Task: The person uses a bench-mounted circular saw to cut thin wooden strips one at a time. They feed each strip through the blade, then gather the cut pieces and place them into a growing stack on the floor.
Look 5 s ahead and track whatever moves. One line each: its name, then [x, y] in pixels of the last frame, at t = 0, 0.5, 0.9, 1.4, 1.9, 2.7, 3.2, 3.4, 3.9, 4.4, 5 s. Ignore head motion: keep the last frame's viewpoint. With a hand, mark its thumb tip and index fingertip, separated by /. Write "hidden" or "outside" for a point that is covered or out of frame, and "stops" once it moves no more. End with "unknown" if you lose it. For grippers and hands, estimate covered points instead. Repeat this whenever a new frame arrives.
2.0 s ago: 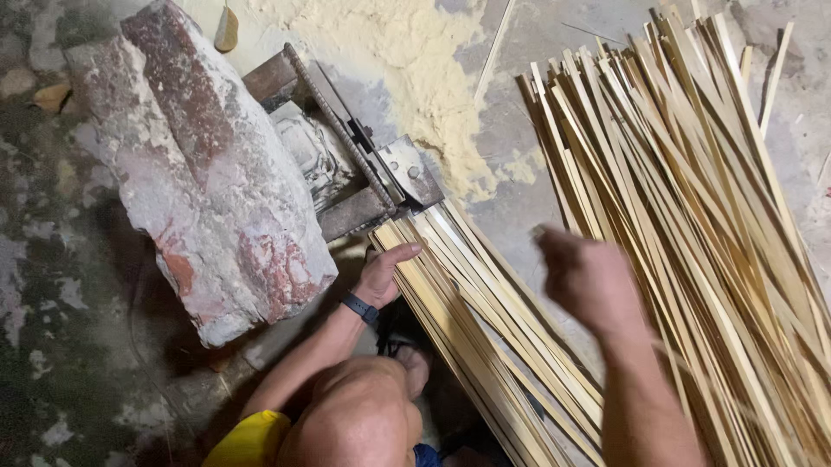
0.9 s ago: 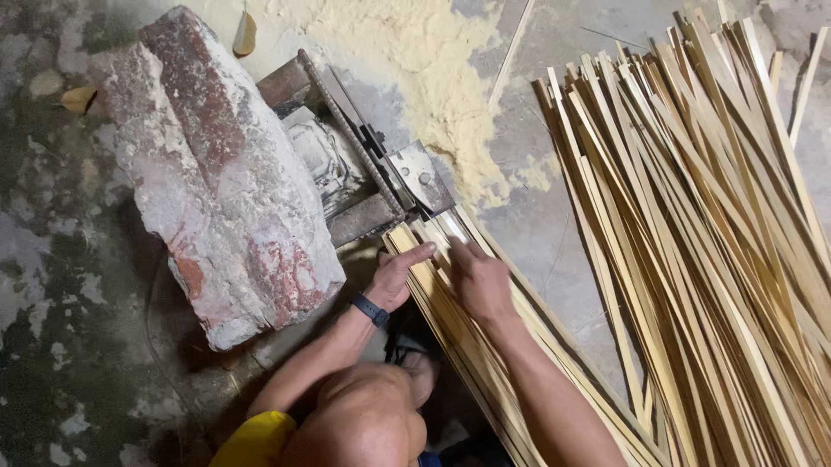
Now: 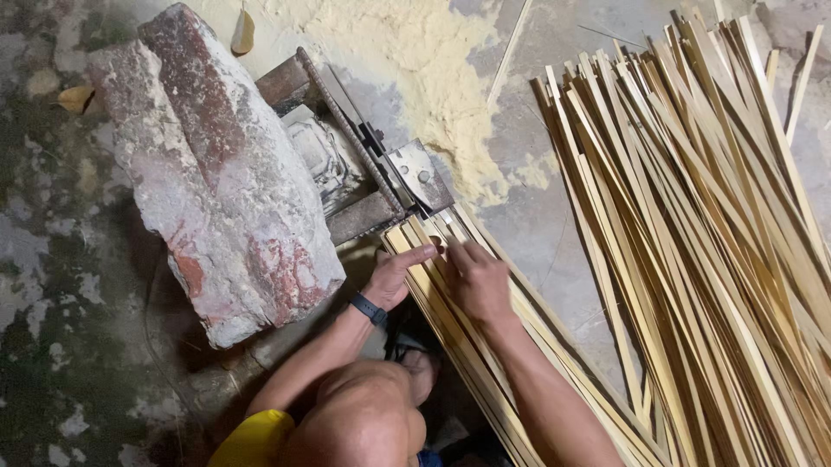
right hand: [449, 263]/[450, 239] [457, 292]/[460, 288] [463, 271]/[454, 241] [483, 282]/[480, 260] [444, 264]/[441, 228] [460, 261]/[454, 239] [474, 272]/[472, 250] [465, 292]/[464, 275] [440, 249]/[440, 225] [472, 290]/[468, 264] [470, 273]/[462, 244]

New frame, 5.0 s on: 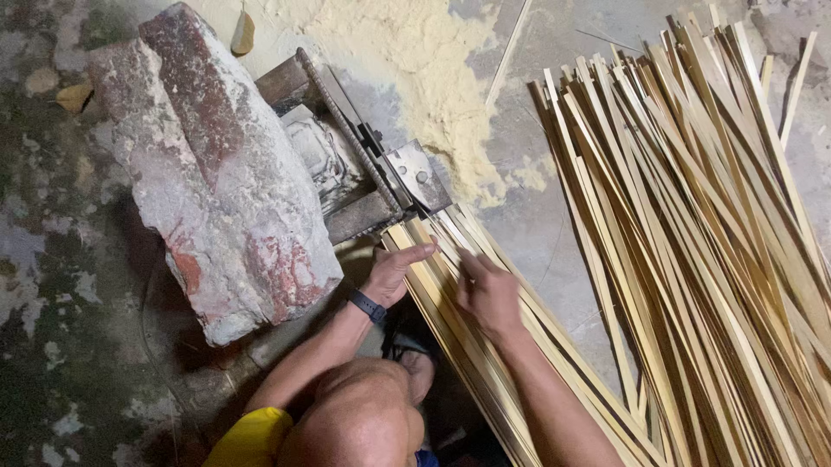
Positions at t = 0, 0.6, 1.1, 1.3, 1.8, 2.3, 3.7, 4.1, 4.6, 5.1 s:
right hand: [468, 276]/[460, 246] [462, 282]/[459, 258] [459, 265]/[456, 244] [464, 290]/[467, 275] [445, 259]/[438, 227] [465, 280]/[456, 252] [453, 263]/[452, 261] [460, 261]/[456, 256] [467, 264]/[466, 251] [443, 254]/[438, 232]

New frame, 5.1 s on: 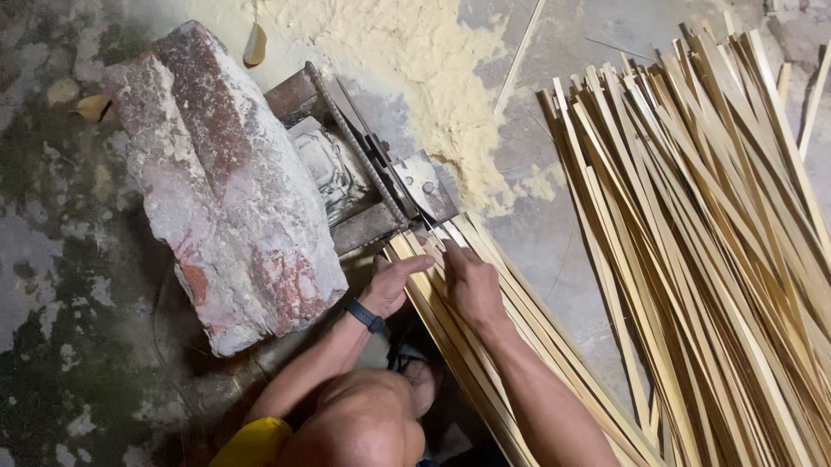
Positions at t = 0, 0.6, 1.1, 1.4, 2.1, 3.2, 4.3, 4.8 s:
right hand: [447, 266]/[443, 243] [458, 301]/[459, 288] [457, 279]/[451, 244] [456, 276]/[450, 244] [461, 283]/[459, 272] [467, 283]/[459, 258] [442, 261]/[438, 237] [462, 301]/[466, 286]

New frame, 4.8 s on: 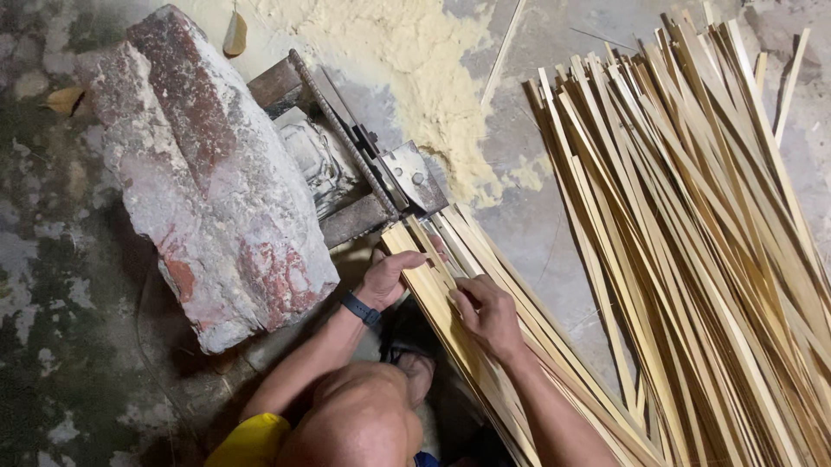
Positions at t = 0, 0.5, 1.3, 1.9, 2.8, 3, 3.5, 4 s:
left hand: [423, 257]/[433, 243] [421, 248]/[427, 243] [426, 249]/[423, 240] [415, 251]/[423, 244] [416, 255]/[421, 238] [422, 253]/[422, 241] [428, 248]/[428, 242] [422, 252]/[397, 250]
right hand: [455, 294]/[459, 278] [464, 288]/[460, 268] [461, 297]/[466, 270] [458, 287]/[451, 246] [466, 288]/[458, 256] [450, 267]/[440, 231] [472, 292]/[472, 270] [438, 261]/[432, 229]

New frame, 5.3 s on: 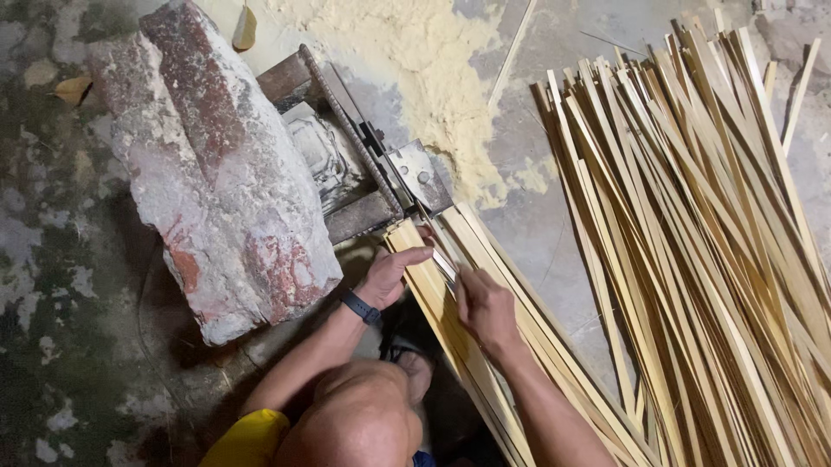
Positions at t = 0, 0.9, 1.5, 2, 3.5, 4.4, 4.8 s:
right hand: [459, 278]/[454, 261] [467, 284]/[464, 267] [461, 270]/[457, 257] [450, 266]/[443, 242] [461, 290]/[460, 274] [460, 291]/[458, 272] [445, 257]/[439, 235]

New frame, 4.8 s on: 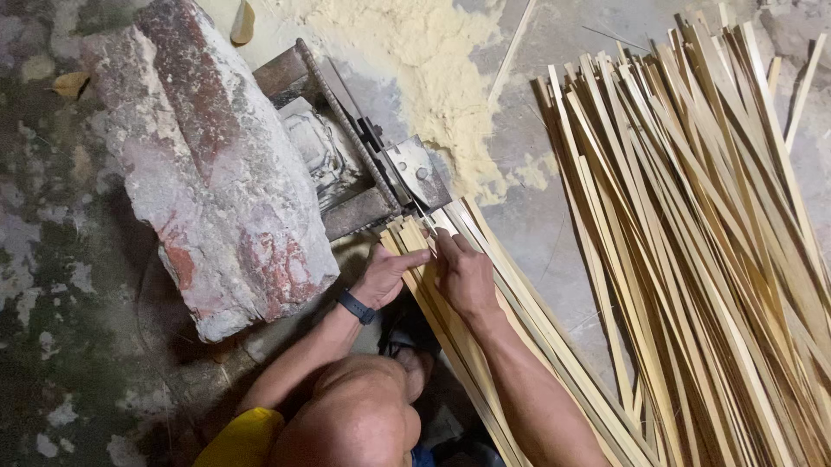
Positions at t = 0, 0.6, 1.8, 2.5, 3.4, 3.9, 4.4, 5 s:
left hand: [423, 258]/[424, 247] [429, 255]/[432, 247] [429, 240]/[433, 233] [433, 249]/[431, 242] [427, 241]/[427, 238] [429, 244]/[429, 232] [423, 248]/[422, 246] [425, 243]/[423, 240]
right hand: [443, 256]/[437, 233] [457, 290]/[457, 284] [466, 283]/[462, 262] [475, 292]/[478, 268] [446, 259]/[442, 226] [463, 279]/[456, 249] [468, 280]/[469, 253] [438, 258]/[437, 227]

